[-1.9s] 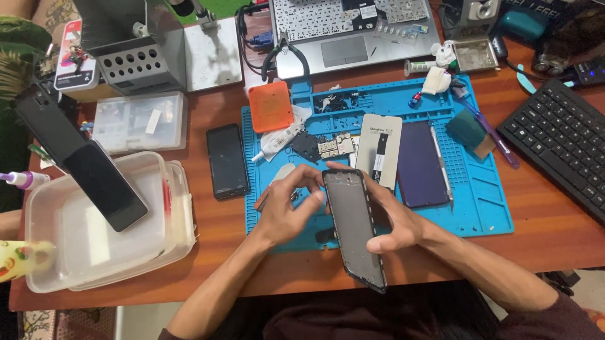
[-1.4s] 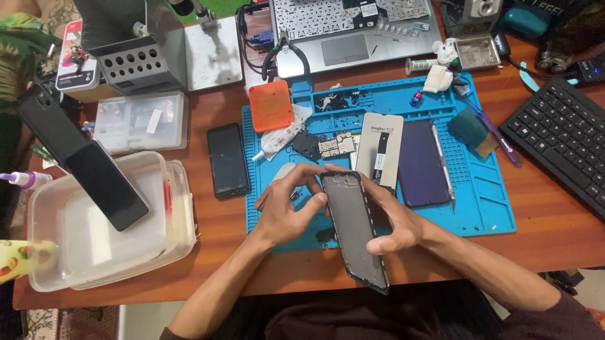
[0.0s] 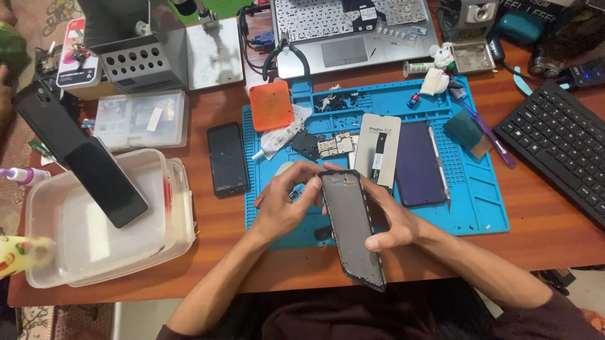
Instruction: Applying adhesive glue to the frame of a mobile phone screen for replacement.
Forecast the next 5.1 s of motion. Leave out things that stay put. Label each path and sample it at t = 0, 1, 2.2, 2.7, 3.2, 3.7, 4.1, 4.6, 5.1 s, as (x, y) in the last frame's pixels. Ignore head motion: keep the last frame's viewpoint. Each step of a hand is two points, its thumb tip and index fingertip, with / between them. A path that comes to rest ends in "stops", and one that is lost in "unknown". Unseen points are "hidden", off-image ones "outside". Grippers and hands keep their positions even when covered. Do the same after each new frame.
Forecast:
grey phone frame with black rim: (353, 227) (373, 224) (380, 216) (375, 222) (376, 207) (376, 209) (381, 213) (387, 211) (382, 220)
left hand: (318, 178)/(329, 174) (310, 176)/(326, 189) (317, 179)/(326, 184) (326, 178)/(321, 194) (319, 175)/(326, 177) (319, 171)/(323, 184) (325, 182)/(330, 185) (326, 183)/(332, 178) (327, 183)/(328, 193)
right hand: (371, 252)/(324, 166) (397, 226)/(324, 168) (394, 185)/(338, 206) (385, 191)/(350, 218) (386, 171)/(334, 200) (380, 171)/(332, 200) (383, 174)/(330, 202) (381, 190)/(341, 207) (390, 195)/(345, 220)

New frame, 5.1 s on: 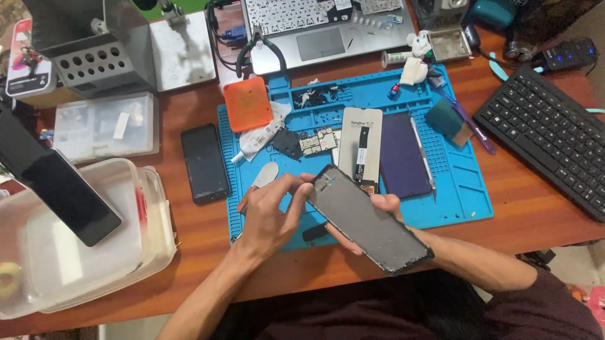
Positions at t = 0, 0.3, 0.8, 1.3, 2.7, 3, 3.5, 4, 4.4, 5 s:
grey phone frame with black rim: (368, 219) (371, 217) (369, 212) (354, 226) (367, 223) (355, 233) (356, 225) (347, 233) (356, 223) (350, 228)
left hand: (309, 185)/(311, 195) (309, 183)/(311, 195) (310, 182)/(313, 187) (304, 176)/(294, 203) (306, 183)/(312, 185) (310, 183)/(297, 201) (297, 180)/(309, 175) (307, 181)/(302, 190) (299, 182)/(312, 173) (306, 178)/(309, 184)
right hand: (374, 192)/(331, 222) (361, 186)/(320, 226) (370, 179)/(318, 210) (351, 192)/(318, 210) (358, 189)/(335, 155) (344, 198)/(325, 167) (347, 188)/(332, 157) (340, 200)/(321, 171) (352, 189)/(333, 156) (342, 195)/(325, 165)

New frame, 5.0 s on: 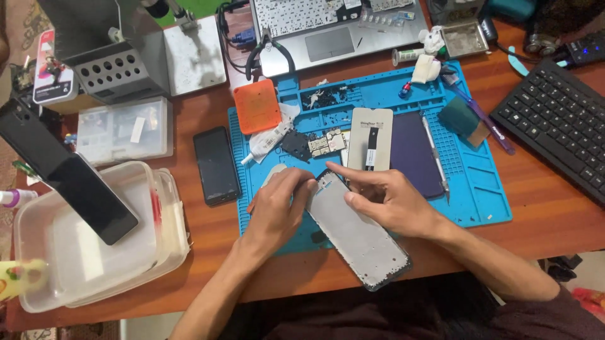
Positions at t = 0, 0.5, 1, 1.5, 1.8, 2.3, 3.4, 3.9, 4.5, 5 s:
grey phone frame with black rim: (357, 229) (349, 226) (333, 210) (283, 190) (300, 192) (330, 216) (346, 205) (342, 206) (332, 190) (346, 168)
small white glue cap: (247, 160) (247, 160) (247, 160) (247, 160) (247, 160) (247, 160) (247, 160) (247, 160) (247, 159) (237, 152)
left hand: (313, 179)/(316, 185) (307, 175)/(311, 180) (289, 181)/(299, 178) (239, 147)/(252, 153) (259, 152)/(268, 154) (290, 174)/(302, 167) (317, 205)/(317, 158) (288, 178)/(304, 157) (246, 163)/(248, 153) (239, 151)/(239, 147)
right hand: (350, 196)/(333, 166) (349, 190)/(332, 159) (339, 190)/(316, 160) (340, 215)/(338, 191) (344, 209)/(348, 195) (345, 203)/(332, 172) (350, 179)/(342, 153) (346, 181)/(338, 153) (345, 191)/(343, 148) (359, 194)/(353, 131)

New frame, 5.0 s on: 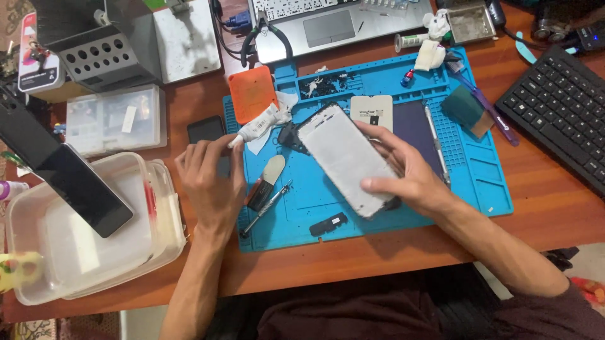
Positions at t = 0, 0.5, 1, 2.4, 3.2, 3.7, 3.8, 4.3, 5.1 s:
grey phone frame with black rim: (348, 161) (358, 190) (337, 214) (329, 215) stops
B-7000 glue tube: (260, 125) (262, 126) (264, 157) (331, 185) (327, 173) (330, 181) (326, 186) (324, 187) (327, 195)
small white glue cap: (234, 143) (237, 146) (242, 159) (301, 184) (288, 174) (273, 170) (271, 170) (256, 166) (256, 166)
left hand: (236, 142)/(236, 138) (241, 144)/(238, 138) (246, 155)/(246, 150) (304, 182)/(298, 186) (288, 167)/(283, 175) (314, 193)/(313, 163) (320, 187)/(319, 171) (327, 191)/(323, 175) (329, 192)/(325, 182)
right hand: (361, 188)/(355, 122) (360, 173)/(372, 107) (331, 181)/(323, 159) (334, 194)/(326, 172) (335, 179)/(332, 161) (334, 183)/(333, 166) (330, 189)/(329, 173) (326, 195)/(324, 175) (328, 195)/(327, 181)

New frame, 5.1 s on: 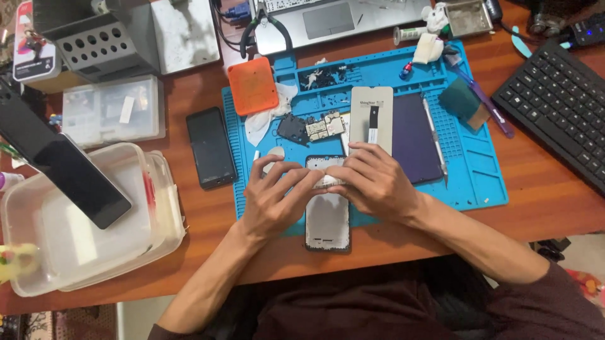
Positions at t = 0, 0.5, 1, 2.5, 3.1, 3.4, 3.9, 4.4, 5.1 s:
B-7000 glue tube: (327, 180) (325, 177) (324, 186) (329, 166) (326, 175) (326, 175) (325, 177) stops
left hand: (327, 182)/(324, 172) (319, 175)/(316, 171) (323, 178)/(321, 177) (315, 184)/(317, 175) (326, 196)/(316, 206) (327, 195)/(317, 205) (325, 194)/(313, 206) (323, 196)/(314, 211) (325, 194)/(312, 215)
right hand: (326, 185)/(326, 171) (335, 175)/(333, 170) (336, 193)/(340, 195) (333, 189)/(334, 188) (329, 192)/(330, 198) (327, 192)/(331, 201) (328, 192)/(331, 204) (327, 193)/(335, 203) (329, 197)/(336, 209)

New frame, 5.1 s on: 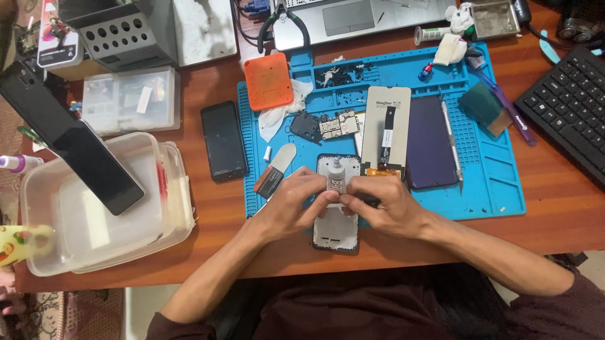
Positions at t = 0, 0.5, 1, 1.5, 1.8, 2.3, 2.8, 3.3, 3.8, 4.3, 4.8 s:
grey phone frame with black rim: (337, 205) (337, 205) (337, 205) (337, 205) (337, 205) (337, 205) (337, 205) (338, 204) (350, 203) (360, 202) (379, 207)
B-7000 glue tube: (337, 178) (337, 179) (338, 180) (338, 180) (337, 178) (319, 163) (308, 151) (309, 152) (293, 144) (286, 146) (287, 147)
left hand: (336, 192)/(322, 212) (335, 193)/(323, 213) (337, 194)/(324, 216) (338, 193)/(325, 214) (338, 191)/(324, 211) (322, 169)/(317, 186) (308, 162)/(314, 163) (306, 159)/(316, 152) (289, 153)/(294, 136) (282, 148)/(291, 134) (284, 148)/(295, 137)
right hand: (340, 196)/(347, 208) (338, 195)/(348, 208) (334, 198)/(345, 202) (338, 196)/(349, 203) (339, 194)/(343, 199) (352, 177)/(354, 149) (346, 180)/(351, 154) (341, 192)/(357, 158) (357, 177)/(377, 172) (359, 184)/(388, 182) (388, 170)/(403, 168)

